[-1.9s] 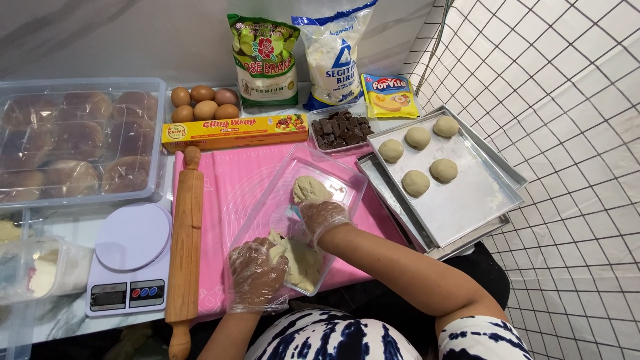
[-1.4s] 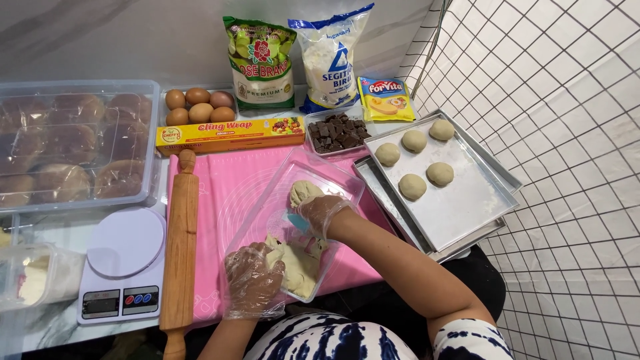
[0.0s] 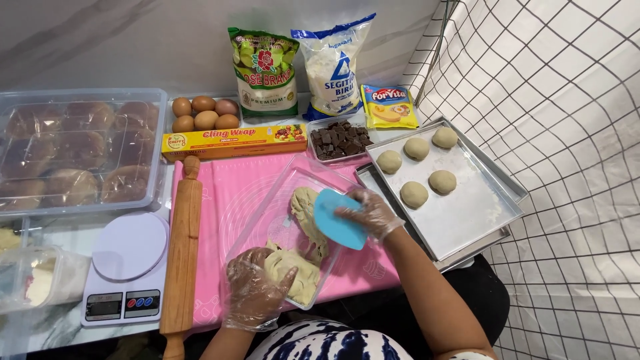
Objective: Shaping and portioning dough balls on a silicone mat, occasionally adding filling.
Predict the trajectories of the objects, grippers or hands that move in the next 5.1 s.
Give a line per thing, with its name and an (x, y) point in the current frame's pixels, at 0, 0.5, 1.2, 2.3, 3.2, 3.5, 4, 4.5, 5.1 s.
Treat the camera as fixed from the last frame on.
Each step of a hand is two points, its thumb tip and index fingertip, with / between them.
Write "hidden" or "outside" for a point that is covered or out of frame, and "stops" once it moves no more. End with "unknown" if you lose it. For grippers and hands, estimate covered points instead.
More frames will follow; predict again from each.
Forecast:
light blue dough scraper: (339, 219) (374, 199) (345, 202) (319, 260) (333, 203) (329, 215) (323, 227) (323, 209) (305, 233)
piece of pale dough: (306, 213) (306, 213) (325, 207) (304, 198) (264, 199) (278, 206) (275, 217) (226, 242) (206, 267)
left hand: (292, 267)/(270, 254) (306, 240)/(286, 205) (325, 217)/(322, 194) (311, 206)/(279, 187) (249, 189)/(220, 192) (256, 195)/(228, 202) (255, 209)/(216, 208) (203, 241)/(168, 232) (191, 264)/(159, 255)
right hand: (337, 215)/(343, 203) (387, 191)/(386, 187) (361, 193)/(362, 194) (315, 239)/(313, 234) (346, 218)/(330, 207) (325, 240)/(331, 219) (333, 223)/(327, 220) (342, 219)/(331, 206) (321, 252)/(316, 225)

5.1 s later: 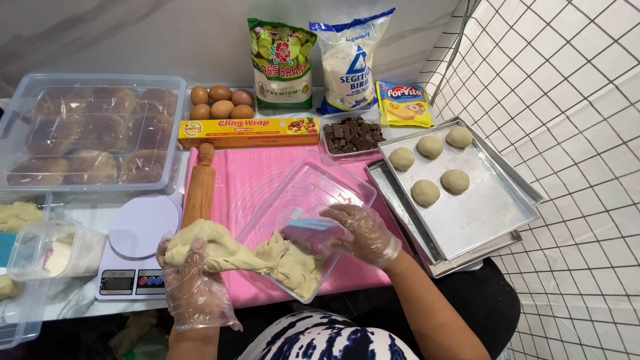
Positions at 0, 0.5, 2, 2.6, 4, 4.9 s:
light blue dough scraper: (312, 225) (148, 145) stops
piece of pale dough: (213, 249) (189, 256) (82, 293) (278, 228) (283, 228) (283, 228)
shallow clear plastic container: (304, 226) (297, 229) (128, 132) (141, 129) stops
ragged slab of pale dough: (293, 267) (293, 267) (81, 157) (96, 152) stops
left hand: (198, 248)/(168, 238) (176, 256)/(151, 241) (89, 307)/(62, 289) (279, 234)/(250, 220) (322, 231)/(318, 233) (327, 226)/(318, 235)
right hand: (327, 244)/(323, 217) (335, 250)/(328, 250) (159, 184)/(148, 169) (326, 232)/(325, 218) (323, 232)/(324, 222) (325, 232)/(326, 227)

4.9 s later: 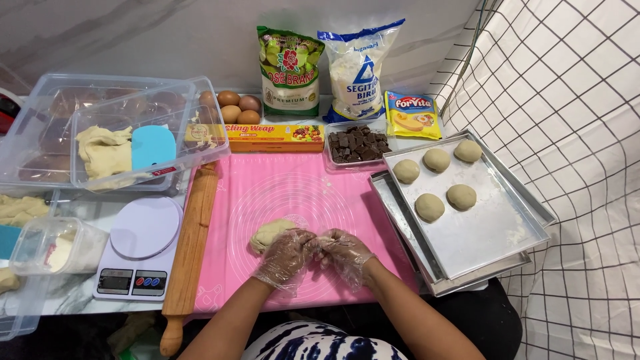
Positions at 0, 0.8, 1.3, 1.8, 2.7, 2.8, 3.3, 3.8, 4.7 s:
light blue dough scraper: (153, 148) (153, 148) (153, 148) (154, 143) (107, 100) (147, 117) (335, 245) (363, 248) (363, 248)
left hand: (326, 238)/(316, 246) (305, 244)/(309, 223) (303, 246)/(308, 239) (171, 151)/(149, 143) (110, 123)/(100, 106) (140, 139)/(130, 118) (313, 269)/(303, 229) (284, 244)/(271, 209) (265, 212)/(274, 207)
right hand: (323, 244)/(325, 239) (347, 219)/(342, 208) (365, 154)/(362, 141) (333, 235)/(330, 232) (335, 234)/(337, 220) (335, 240)/(337, 215) (338, 247)/(347, 222) (317, 242)/(296, 235) (281, 214)/(292, 221)

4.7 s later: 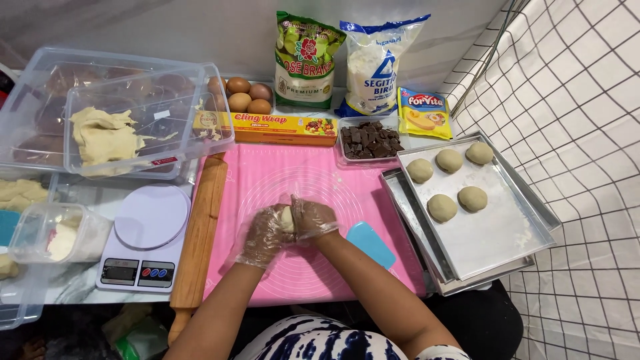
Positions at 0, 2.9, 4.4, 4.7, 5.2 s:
piece of pale dough: (287, 219) (310, 199) (312, 217) (318, 196) (312, 210)
left hand: (279, 205)/(286, 200) (296, 193)/(302, 189) (298, 197)/(295, 198) (296, 176)/(297, 186) (274, 211)/(282, 197)
right hand: (290, 207)/(300, 215) (314, 198)/(317, 192) (322, 194)/(327, 210) (330, 184)/(340, 187) (377, 207)/(359, 186)

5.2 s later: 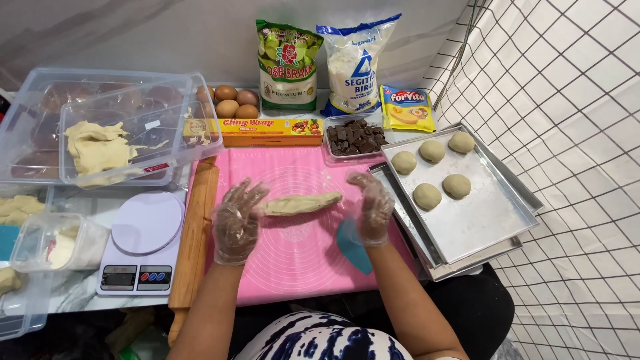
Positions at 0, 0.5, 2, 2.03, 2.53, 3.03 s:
left hand: (261, 208)/(269, 193) (303, 206)/(300, 209) (296, 197)/(291, 201) (295, 195)/(289, 201) (287, 172)/(288, 174) (297, 209)/(294, 186)
right hand: (361, 198)/(343, 180) (300, 212)/(304, 202) (292, 200)/(302, 197) (293, 197)/(302, 196) (307, 169)/(304, 186) (298, 204)/(301, 183)

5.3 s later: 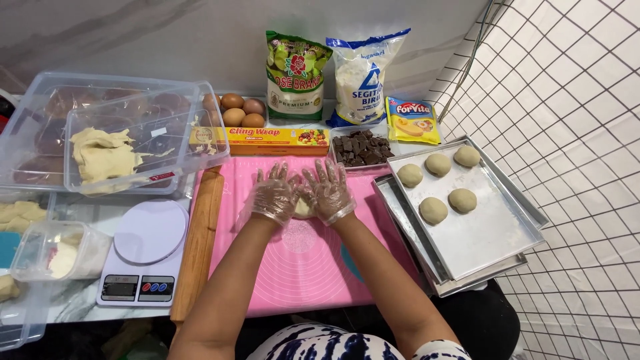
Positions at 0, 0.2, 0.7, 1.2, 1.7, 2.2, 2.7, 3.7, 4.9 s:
light blue dough scraper: (352, 260) (352, 260) (352, 260) (352, 260) (352, 260) (352, 260) (352, 260) hidden (325, 236)
piece of pale dough: (302, 206) (302, 211) (296, 230) (296, 222) (290, 245) (294, 267) (293, 214) (304, 217) (313, 207)
left hand: (305, 188)/(292, 181) (305, 201)/(293, 181) (292, 248)/(288, 221) (299, 205)/(294, 188) (292, 259)/(279, 228) (284, 273)/(282, 253) (286, 233)/(274, 207) (301, 230)/(295, 202) (312, 213)/(306, 203)
right hand: (301, 190)/(306, 166) (304, 206)/(303, 180) (308, 264)/(303, 228) (294, 215)/(296, 187) (296, 262)/(295, 226) (309, 270)/(305, 253) (315, 220)/(315, 207) (306, 240)/(317, 202) (309, 251)/(329, 189)

